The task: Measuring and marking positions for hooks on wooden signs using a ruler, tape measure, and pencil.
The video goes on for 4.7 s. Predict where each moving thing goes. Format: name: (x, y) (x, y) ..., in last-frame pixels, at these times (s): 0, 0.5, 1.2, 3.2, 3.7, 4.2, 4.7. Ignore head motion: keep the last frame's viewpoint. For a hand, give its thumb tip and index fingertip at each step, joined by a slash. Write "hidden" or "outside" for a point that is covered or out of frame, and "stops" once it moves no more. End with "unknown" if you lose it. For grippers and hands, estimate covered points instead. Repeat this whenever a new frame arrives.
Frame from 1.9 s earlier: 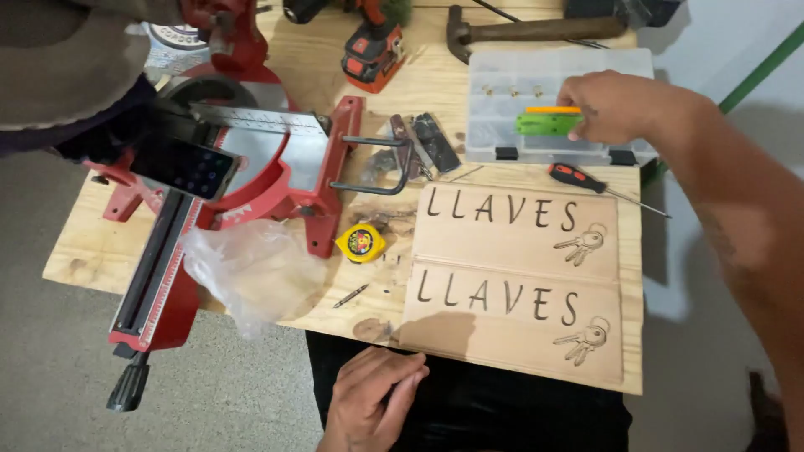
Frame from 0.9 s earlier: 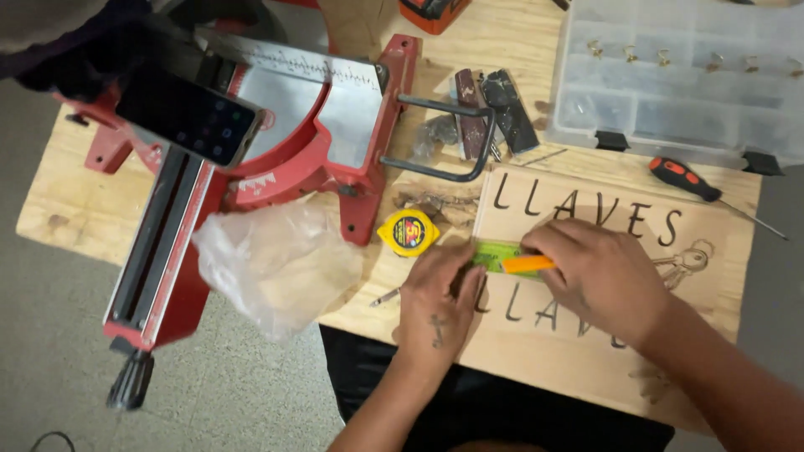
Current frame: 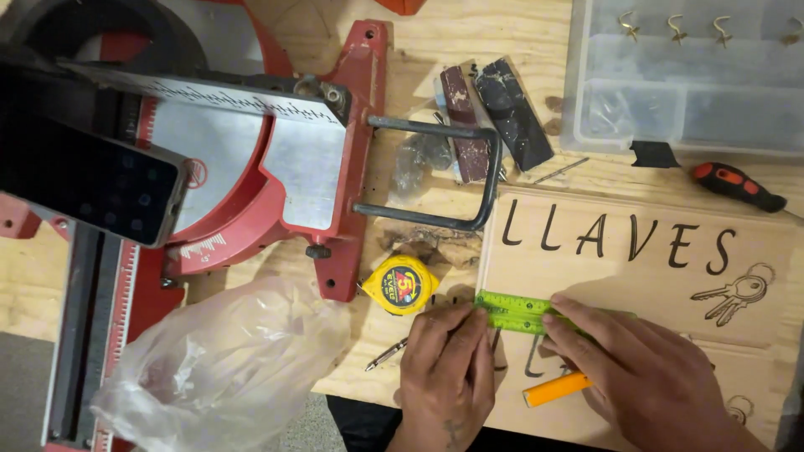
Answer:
green plastic ruler: (553, 318) (549, 378) (570, 378) stops
orange carpenter pencil: (559, 388) (569, 447) outside (787, 303) (798, 312) outside outside
yellow tape measure: (401, 285) (405, 278) (664, 419) (627, 281) (644, 324) (633, 285) (621, 289)
left hand: (487, 329)/(483, 311) (430, 329)/(409, 281) outside/(671, 443) (479, 297)/(496, 307) (482, 297)/(485, 314) (488, 289)/(477, 298) (489, 280)/(475, 290)
right hand: (601, 358)/(548, 318) (568, 418)/(557, 377) (689, 438)/(708, 422) (761, 298)/(764, 272) unknown

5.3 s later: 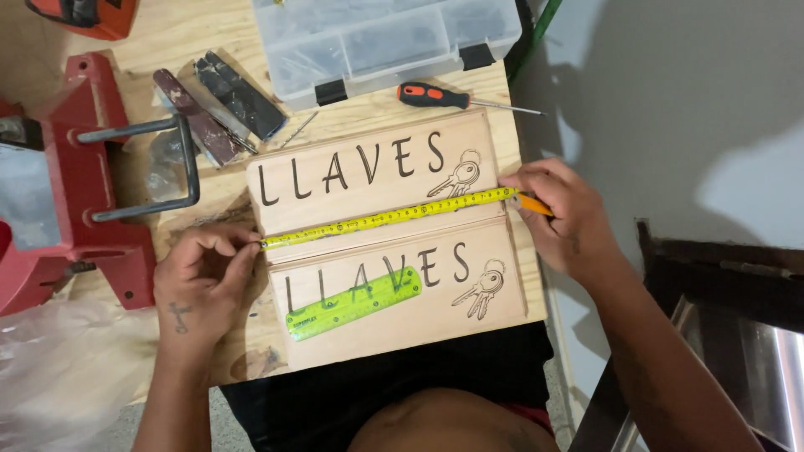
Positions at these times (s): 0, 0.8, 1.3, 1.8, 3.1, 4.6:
orange carpenter pencil: (534, 205) (632, 190) (584, 221) (586, 224) (565, 227) (564, 225)
right hand: (525, 204)/(501, 178) (537, 205)/(557, 193) (511, 206)/(522, 202) stops

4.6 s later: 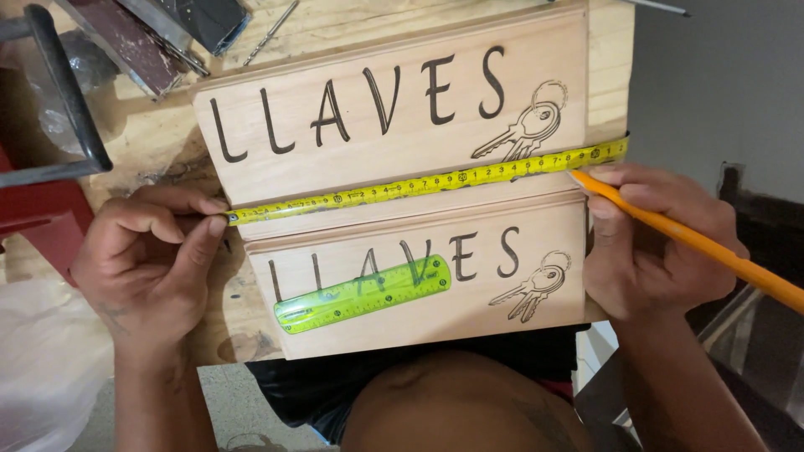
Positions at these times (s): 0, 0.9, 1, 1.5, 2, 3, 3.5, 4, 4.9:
orange carpenter pencil: (693, 239) (670, 236) (667, 235) (687, 229) (676, 236) (687, 219) (776, 264) (414, 277) (381, 115)
yellow tape measure: (427, 185) (431, 184) (430, 184) (432, 185) (432, 187) (432, 184) (427, 182) (414, 185) (387, 197)
black and orange screwdriver: (660, 6) (660, 6) (660, 6) (660, 6) (660, 6) (660, 6) (660, 6) (660, 6) (473, 19)
left hand: (221, 216)/(174, 241) (219, 215)/(172, 240) (221, 216)/(171, 241) (217, 214)/(171, 240) (222, 216)/(174, 240) (219, 215)/(174, 240) (211, 218)/(173, 249) (201, 225)/(173, 261) (200, 227)/(166, 264)
right hand: (606, 193)/(630, 191) (600, 190)/(618, 192) (597, 190)/(611, 197) (613, 186)/(647, 190) (600, 185)/(623, 198) (641, 191)/(676, 195) (674, 220)/(725, 221) (519, 278)/(492, 281) (599, 29)/(505, 11)

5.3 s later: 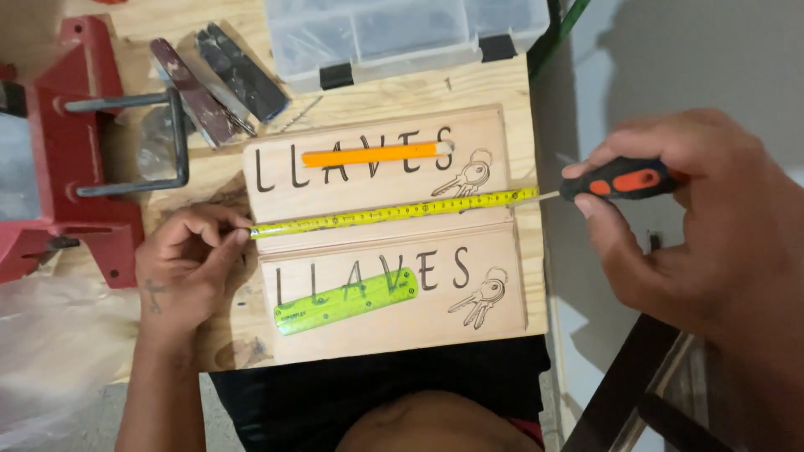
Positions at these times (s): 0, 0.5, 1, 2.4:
black and orange screwdriver: (609, 181) (598, 193) (601, 194) (534, 217)
right hand: (590, 203)/(579, 167) (579, 212)/(566, 173) (576, 204)/(605, 169) (551, 242)/(547, 211)

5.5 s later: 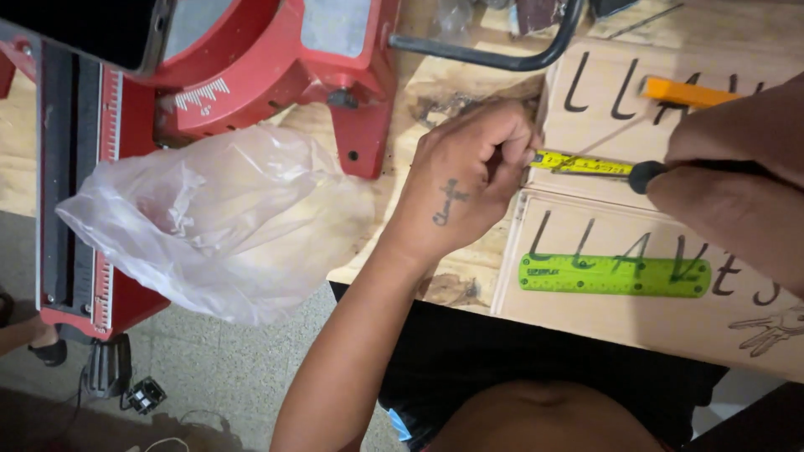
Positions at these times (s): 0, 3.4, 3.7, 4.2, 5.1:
yellow tape measure: (584, 164) (695, 194) (644, 195) (655, 196) outside
black and orange screwdriver: (653, 177) hidden outside outside outside
left hand: (507, 155)/(493, 170) (524, 162)/(507, 178) (528, 164)/(515, 186) (518, 164)/(513, 176) outside
right hand: (654, 174)/(679, 214) outside (775, 253)/outside outside outside

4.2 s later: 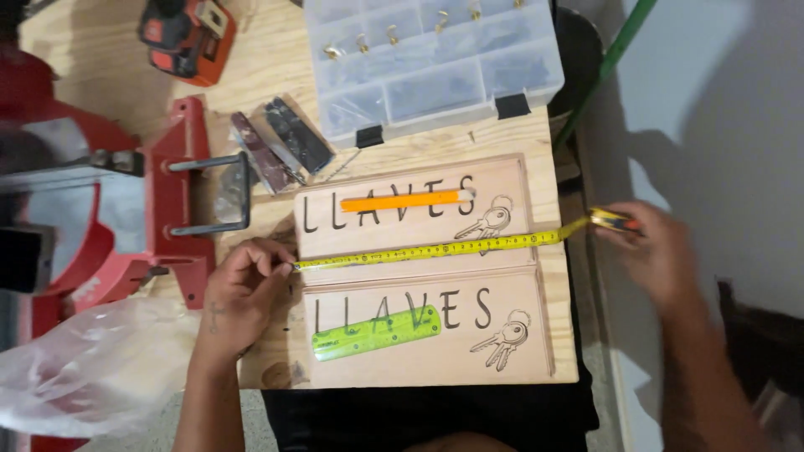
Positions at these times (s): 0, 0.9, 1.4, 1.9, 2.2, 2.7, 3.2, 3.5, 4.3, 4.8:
green plastic ruler: (376, 333) (376, 333) (379, 323) (380, 324) (374, 323) (380, 314) (384, 314) (368, 332) (337, 373) (348, 366)
yellow tape measure: (452, 249) (430, 78) (429, 67) (428, 54) stops
black and orange screwdriver: (621, 225) (441, 77) (501, 104) (567, 134) (592, 227) (579, 287) (541, 332) (539, 314) (478, 302) (462, 290)
left hand: (284, 268)/(264, 280) (299, 200)/(289, 225) (385, 369)/(378, 328) (360, 339)/(369, 315) (360, 312)/(370, 311) (403, 319)/(406, 310) (399, 337)/(404, 328) (403, 374)/(393, 344) (343, 415)/(366, 388) outside
right hand: (600, 235)/(608, 211) (418, 111)/(426, 45) unknown

